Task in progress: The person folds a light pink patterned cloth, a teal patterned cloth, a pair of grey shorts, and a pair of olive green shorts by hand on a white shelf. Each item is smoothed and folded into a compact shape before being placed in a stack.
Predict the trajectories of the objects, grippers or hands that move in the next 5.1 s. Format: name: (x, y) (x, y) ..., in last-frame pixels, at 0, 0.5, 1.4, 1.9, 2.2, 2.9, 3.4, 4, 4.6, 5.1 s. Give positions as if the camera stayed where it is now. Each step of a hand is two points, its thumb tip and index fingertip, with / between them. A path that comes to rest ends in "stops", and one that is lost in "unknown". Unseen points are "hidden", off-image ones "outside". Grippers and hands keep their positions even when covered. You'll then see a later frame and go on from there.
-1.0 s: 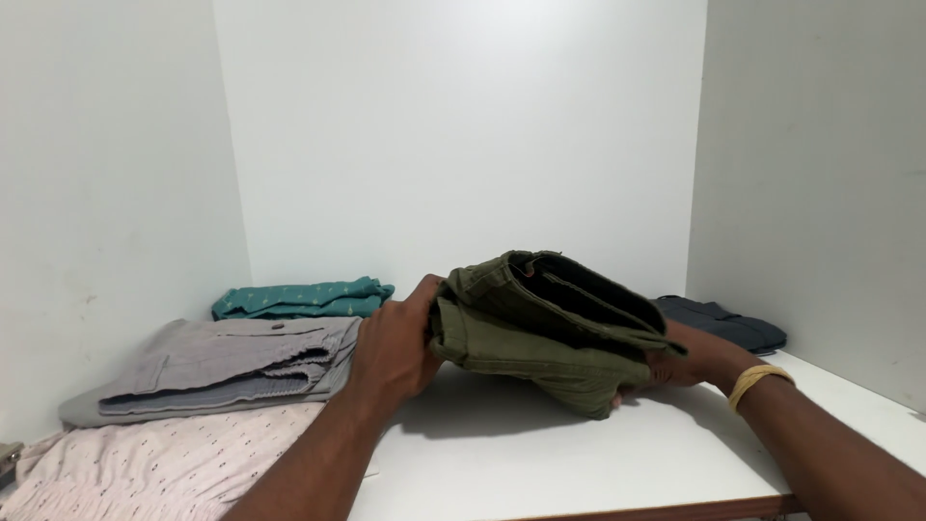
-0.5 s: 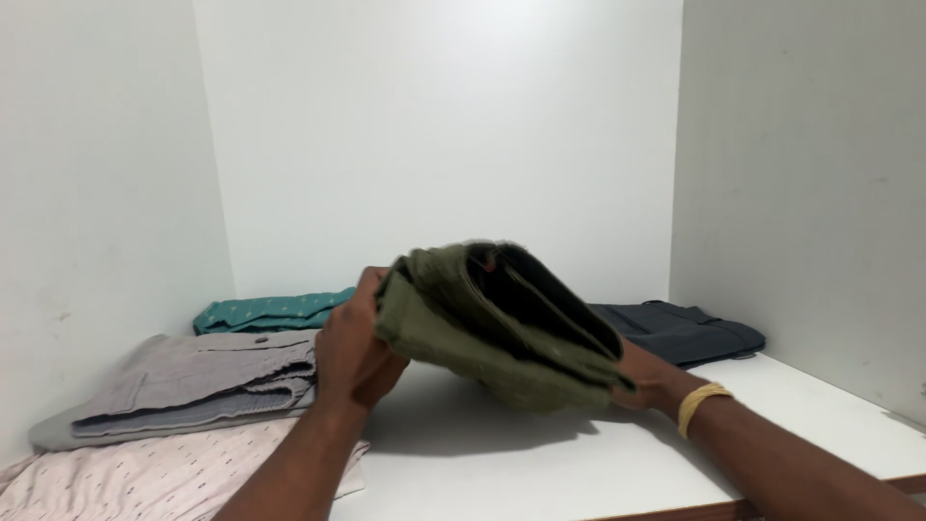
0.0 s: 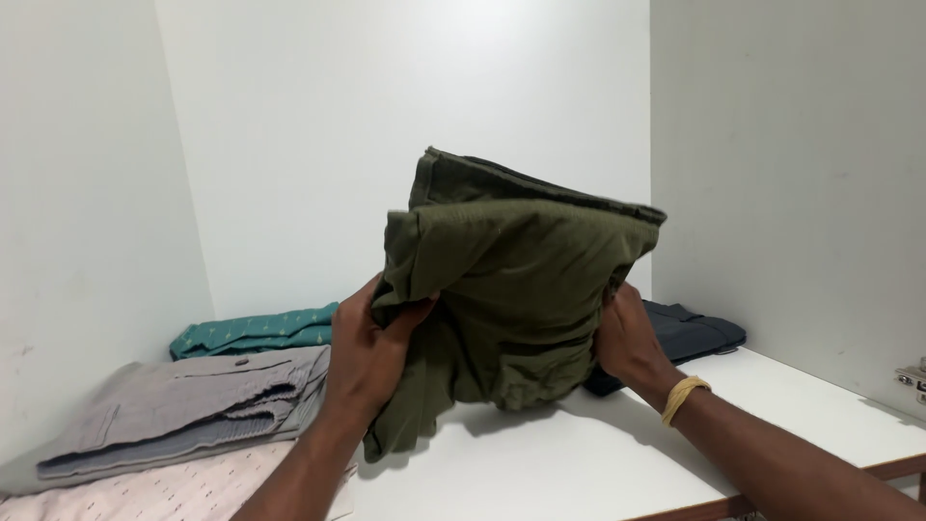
olive green shorts: (506, 297) (503, 377) (499, 406) (500, 413) (505, 412) (496, 410) (499, 414) (497, 398) (517, 414) (528, 410)
left hand: (426, 301)/(423, 283) (434, 331)/(441, 356) (414, 382)/(410, 355) (411, 339)/(407, 334) (401, 347)/(394, 341) (429, 372)/(398, 374) (443, 458)/(391, 392) (398, 444)/(396, 418) (384, 444)/(387, 421) (408, 481)/(409, 468)
right hand: (595, 289)/(583, 301) (607, 279)/(573, 330) (561, 346)/(563, 339) (565, 352)/(553, 349) (561, 351)/(551, 347) (558, 346)/(550, 344) (555, 354)/(564, 357) (564, 467)/(558, 379) (623, 477)/(598, 395) (528, 499)/(497, 429)

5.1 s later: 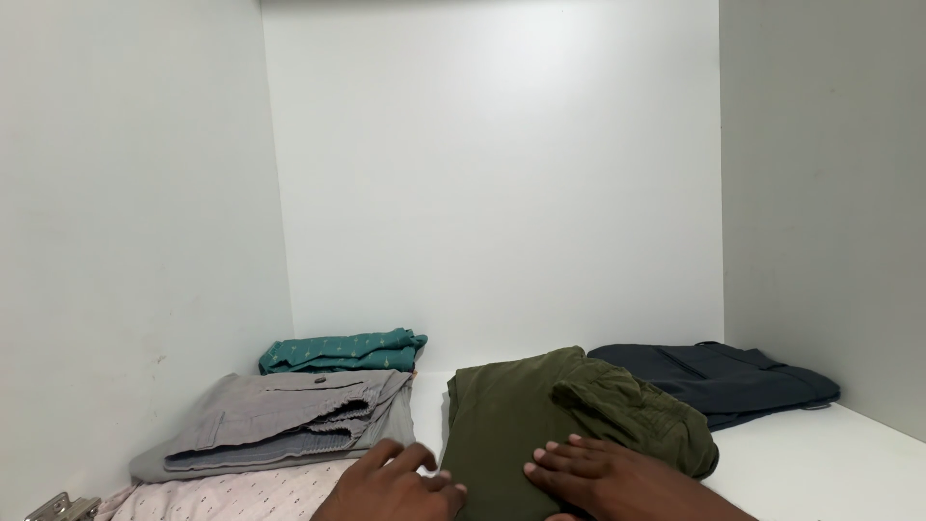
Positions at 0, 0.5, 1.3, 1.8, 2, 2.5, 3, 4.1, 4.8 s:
left hand: (445, 492)/(447, 480) (511, 421)/(478, 444) (546, 402)/(495, 395) (449, 389)/(450, 383) (458, 395)/(447, 389) (437, 384)/(439, 377) (447, 384)/(455, 371) (514, 395)/(483, 369) (510, 385)/(493, 378)
right hand: (563, 520)/(533, 448) (499, 431)/(513, 425) (474, 491)/(471, 430) (475, 486)/(494, 432) (495, 495)/(496, 429) (494, 495)/(494, 431) (487, 490)/(490, 432) (509, 502)/(500, 452) (476, 472)/(501, 450)

